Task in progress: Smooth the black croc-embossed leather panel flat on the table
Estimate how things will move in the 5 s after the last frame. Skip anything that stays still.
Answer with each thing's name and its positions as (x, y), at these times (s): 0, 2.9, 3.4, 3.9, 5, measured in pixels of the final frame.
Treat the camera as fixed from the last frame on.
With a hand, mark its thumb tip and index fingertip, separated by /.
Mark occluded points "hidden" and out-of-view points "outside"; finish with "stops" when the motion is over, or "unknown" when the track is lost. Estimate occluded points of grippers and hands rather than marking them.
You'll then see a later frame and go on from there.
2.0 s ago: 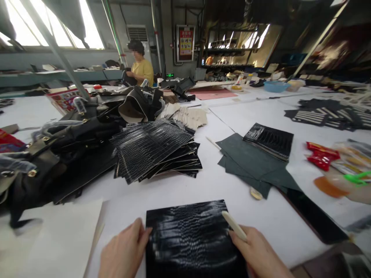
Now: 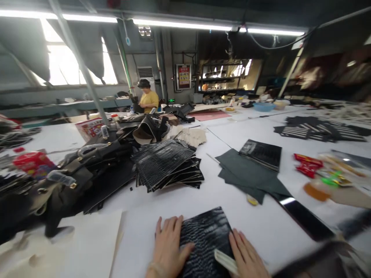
black croc-embossed leather panel: (202, 246) (175, 233) (194, 248) (185, 240) (188, 235)
left hand: (193, 245)/(184, 221) (211, 230)/(205, 203) (202, 223)/(196, 206) (205, 228)/(199, 210) (191, 219)/(191, 204)

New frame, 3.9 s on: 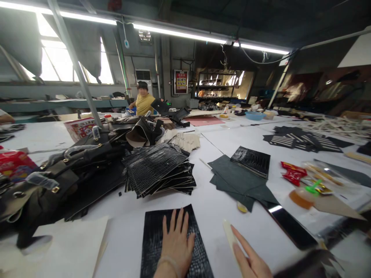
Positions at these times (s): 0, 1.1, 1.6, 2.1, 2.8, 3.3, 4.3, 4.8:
black croc-embossed leather panel: (173, 249) (176, 243) (175, 245) (178, 251) (166, 256) (167, 249) (166, 252) (164, 265)
white bone folder tool: hidden hidden (186, 223) (202, 240) (221, 239) (205, 234) (213, 267) outside
left hand: (194, 236)/(189, 217) (180, 226)/(181, 211) (180, 228)/(182, 211) (180, 227)/(182, 212) (205, 258)/(202, 230) (204, 254)/(202, 229) stops

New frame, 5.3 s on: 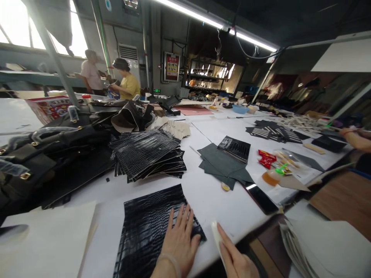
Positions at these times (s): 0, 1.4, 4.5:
black croc-embossed leather panel: (157, 230) (154, 235) (169, 204)
white bone folder tool: (217, 236) (199, 227) (227, 183)
left hand: (199, 235)/(196, 211) (197, 237)/(191, 210) (119, 186)/(123, 188)
right hand: (224, 245)/(217, 225) (216, 241)/(204, 223) (208, 170)/(202, 172)

